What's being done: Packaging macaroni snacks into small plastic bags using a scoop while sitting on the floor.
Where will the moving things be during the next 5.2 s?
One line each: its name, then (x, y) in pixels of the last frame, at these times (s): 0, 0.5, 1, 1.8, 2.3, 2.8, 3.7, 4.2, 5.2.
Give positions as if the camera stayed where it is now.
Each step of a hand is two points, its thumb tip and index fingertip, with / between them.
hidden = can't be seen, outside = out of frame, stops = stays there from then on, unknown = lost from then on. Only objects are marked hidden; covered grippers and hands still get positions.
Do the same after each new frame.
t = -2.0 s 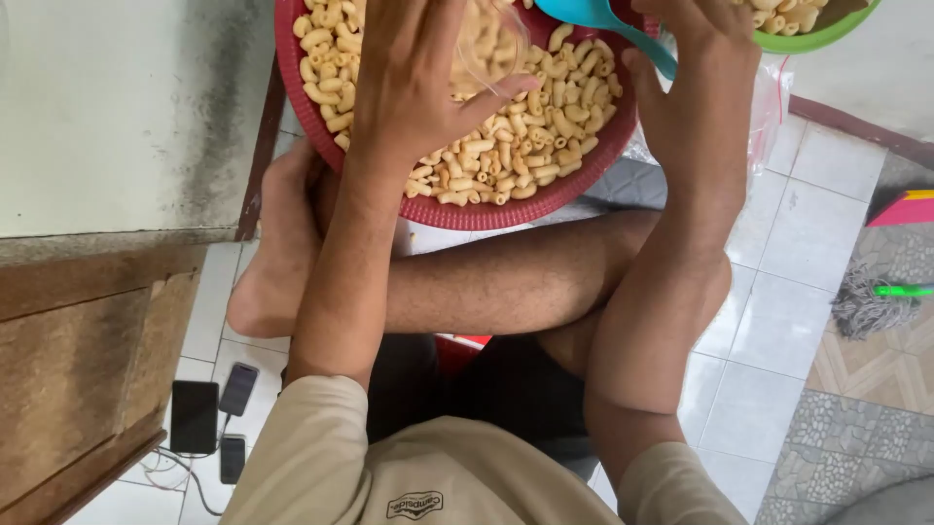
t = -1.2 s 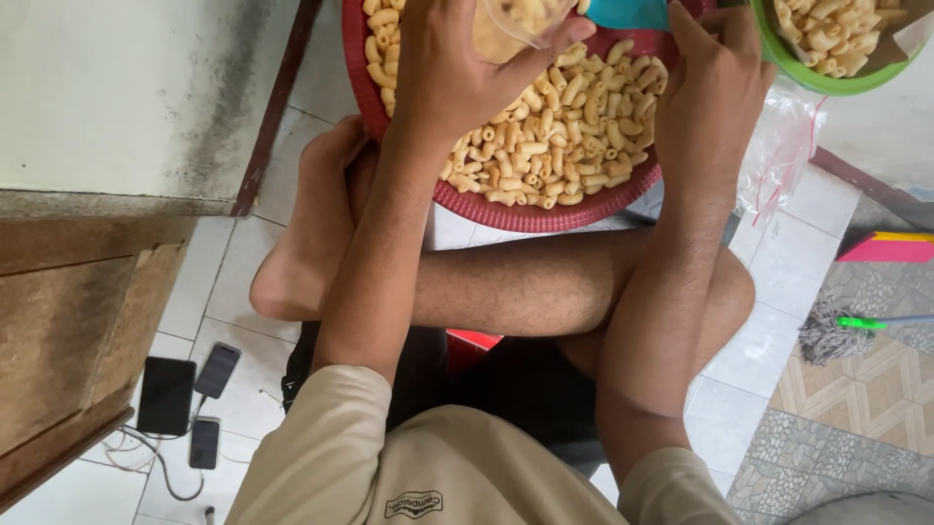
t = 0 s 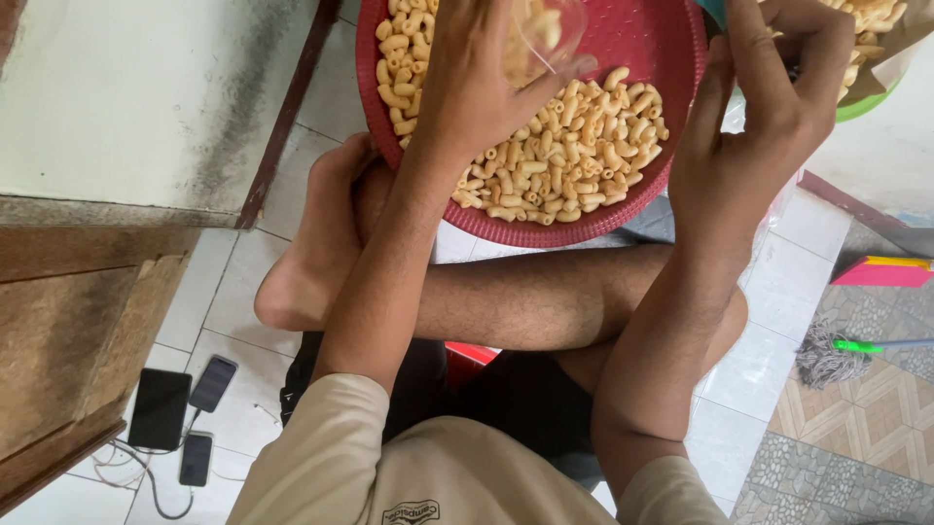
blue plastic scoop: (714, 9) (678, 31) (581, 45) outside outside outside outside (616, 8) outside
small clear zip bag of macaroni: (540, 38) (542, 23) (523, 12) (536, 24) (527, 18) (530, 16) (530, 15) outside outside
left hand: (588, 62)/outside (590, 54)/outside (577, 35)/outside (577, 54)/outside (574, 36)/outside (569, 49)/outside (571, 39)/outside (558, 39)/outside (554, 43)/outside
right hand: (731, 41)/outside (714, 71)/(710, 38) (619, 81)/(608, 47) (720, 50)/outside (690, 6)/outside (710, 48)/(702, 11) (667, 11)/outside (682, 59)/(668, 17) (723, 32)/outside

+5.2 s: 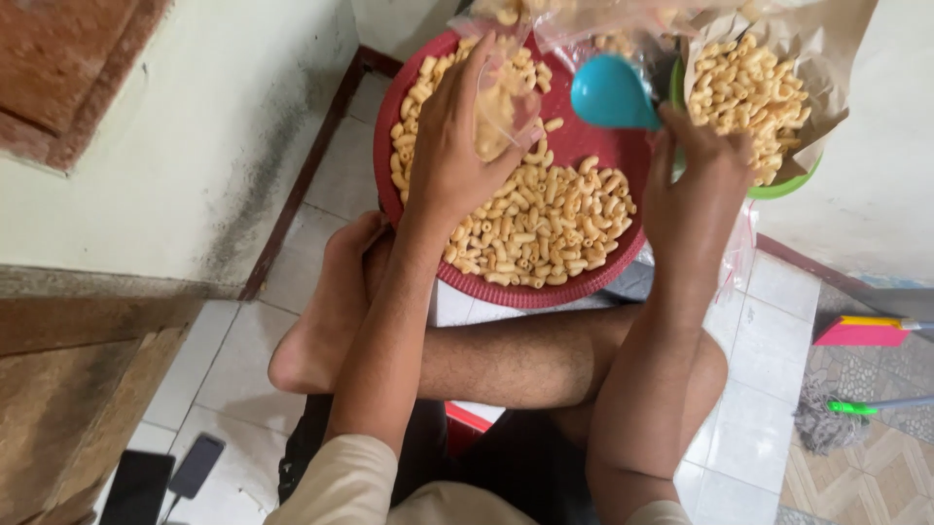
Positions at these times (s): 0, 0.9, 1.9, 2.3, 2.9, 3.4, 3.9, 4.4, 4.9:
blue plastic scoop: (622, 98) (616, 73) (566, 166) (623, 92) (639, 101) (559, 142) (626, 73) (617, 116) (562, 126)
left hand: (532, 135)/(488, 41) (538, 134)/(491, 40) (541, 135)/(498, 47) (543, 142)/(504, 53) (538, 133)/(491, 50) (540, 126)/(498, 48) (542, 139)/(496, 51) (537, 116)/(485, 42) (532, 122)/(479, 37)
right hand: (661, 128)/(670, 103) (661, 126)/(660, 94) (609, 177)/(602, 159) (672, 134)/(669, 102) (683, 127)/(681, 105) (606, 161)/(596, 137) (672, 120)/(665, 80) (648, 136)/(647, 118) (610, 152)/(600, 127)

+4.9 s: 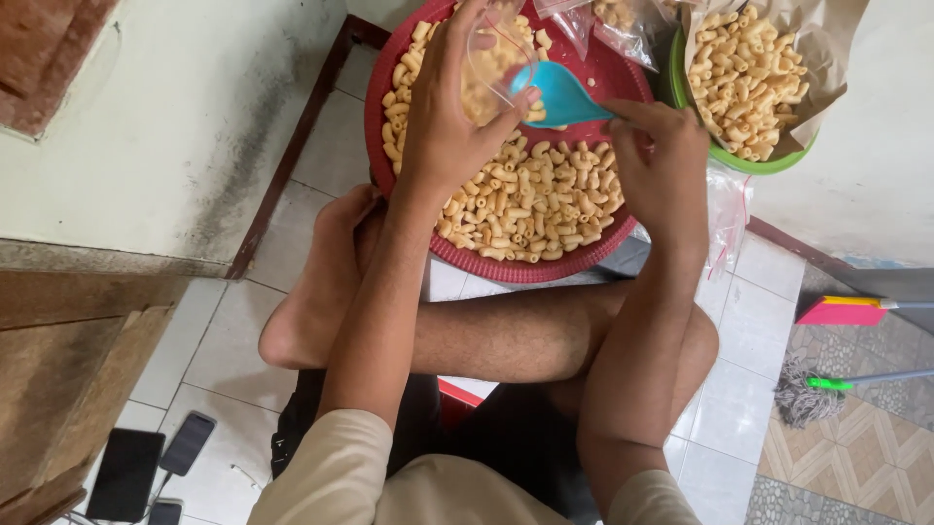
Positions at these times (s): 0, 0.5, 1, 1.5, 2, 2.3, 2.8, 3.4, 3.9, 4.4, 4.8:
blue plastic scoop: (566, 99) (615, 17) (609, 84) (584, 115) (567, 127) (620, 93) (586, 102) (624, 27) (610, 26) (625, 82) (561, 99)
small clear zip bag of macaroni: (496, 73) (504, 72) (488, 63) (481, 58) (475, 58) (494, 69) (504, 81) (520, 74) (519, 76) (515, 77) (508, 75)
left hand: (535, 95)/outside (539, 107)/(490, 2) (526, 85)/outside (523, 81)/outside (521, 74)/outside (540, 88)/outside (548, 99)/outside (548, 102)/(511, 16) (548, 99)/(513, 18) (543, 94)/(510, 11) (540, 95)/(503, 8)
right hand: (615, 127)/(605, 101) (667, 78)/(663, 26) (647, 111)/(649, 102) (635, 149)/(634, 125) (611, 148)/(612, 130) (646, 132)/(650, 111) (632, 133)/(628, 125) (678, 100)/(674, 79) (656, 102)/(661, 74) (642, 124)/(652, 102) (613, 123)/(603, 127)

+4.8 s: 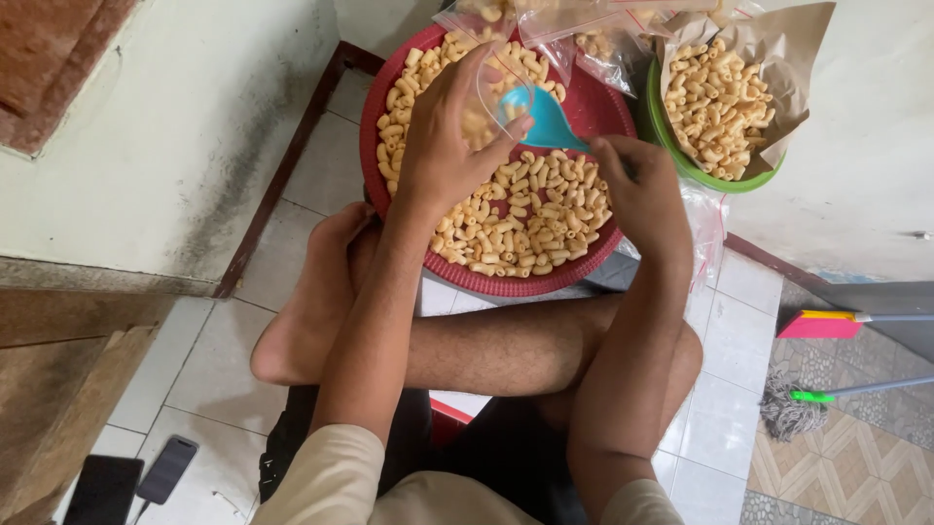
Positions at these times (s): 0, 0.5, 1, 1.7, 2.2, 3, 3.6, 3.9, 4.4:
blue plastic scoop: (546, 124) (605, 43) (548, 108) (589, 62) (596, 107) (591, 52) (586, 92) (535, 112) (613, 51)
left hand: (527, 121)/(492, 42) (526, 121)/(496, 53) (525, 116)/(492, 49) (530, 120)/(495, 56) (514, 105)/(477, 42) (526, 116)/(490, 56) (518, 109)/(484, 48) (515, 109)/(482, 45) (522, 114)/(485, 53)
right hand: (594, 146)/(585, 150) (640, 121)/(648, 85) (578, 140)/(575, 130) (630, 136)/(631, 103) (623, 146)/(626, 122) (628, 121)/(631, 91) (607, 136)/(607, 113) (578, 137)/(571, 134) (656, 118)/(651, 87)

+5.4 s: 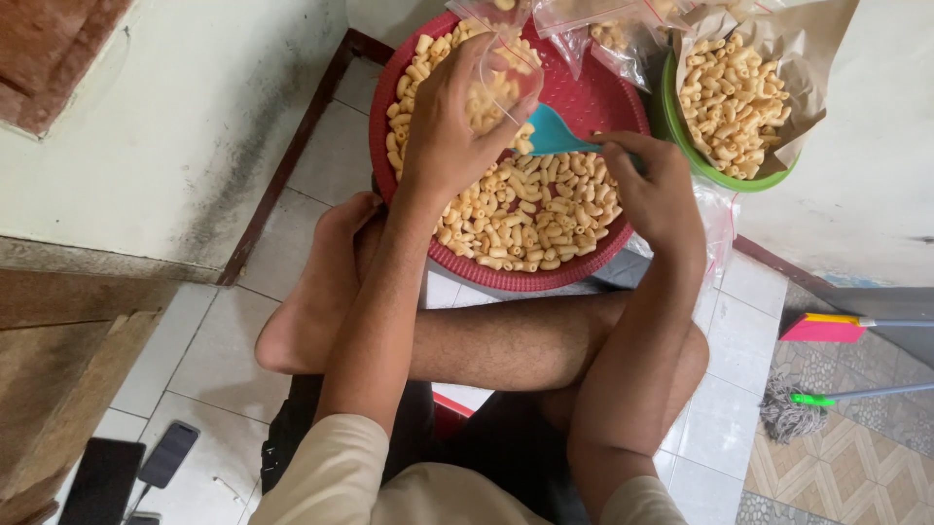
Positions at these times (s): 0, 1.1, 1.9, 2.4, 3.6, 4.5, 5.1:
blue plastic scoop: (552, 134) (544, 128) (623, 25) (596, 143) (550, 139) (634, 62) (713, 173)
small clear zip bag of macaroni: (504, 88) (505, 89) (507, 93) (503, 100) (507, 96) (505, 92) (519, 126)
left hand: (532, 101)/(499, 36) (532, 104)/(502, 36) (536, 108)/(497, 42) (531, 110)/(497, 49) (535, 112)/(503, 44) (528, 111)/(500, 47) (524, 102)/(549, 85)
right hand: (607, 150)/(594, 140) (592, 155)/(584, 133) (680, 117)/(677, 72) (638, 170)/(629, 151) (596, 166)/(586, 144) (674, 131)/(671, 94) (529, 190)/(559, 90)

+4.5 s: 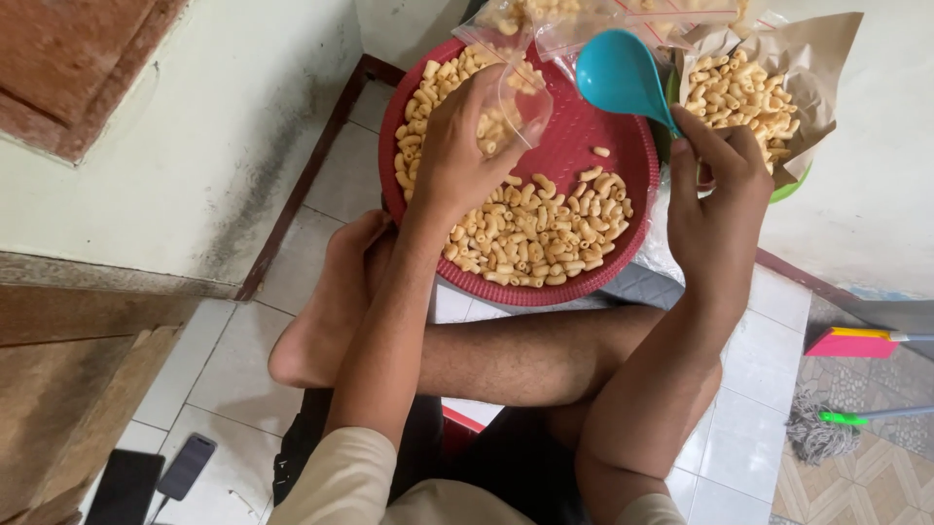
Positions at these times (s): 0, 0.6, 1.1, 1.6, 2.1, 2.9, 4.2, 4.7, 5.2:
blue plastic scoop: (632, 82) (702, 185) stops
small clear zip bag of macaroni: (514, 111) (526, 143) (557, 136) (553, 136) (560, 149) (551, 161) (554, 167) (567, 177) (584, 160)
left hand: (537, 128)/(508, 69) (530, 120)/(555, 104) (558, 167)/(549, 112) (554, 158)/(549, 115) (549, 148)/(547, 124) (549, 144)/(539, 122) (547, 143)/(541, 123) (547, 132)/(543, 103) (568, 125)/(555, 109)
right hand: (678, 145)/(675, 110) (535, 203)/(564, 108) (545, 195)/(551, 162) (566, 165)/(554, 159) (577, 150)/(567, 141) (582, 147)/(559, 154) (584, 142)/(571, 149) (606, 142)/(588, 165) (617, 146)/(617, 129)

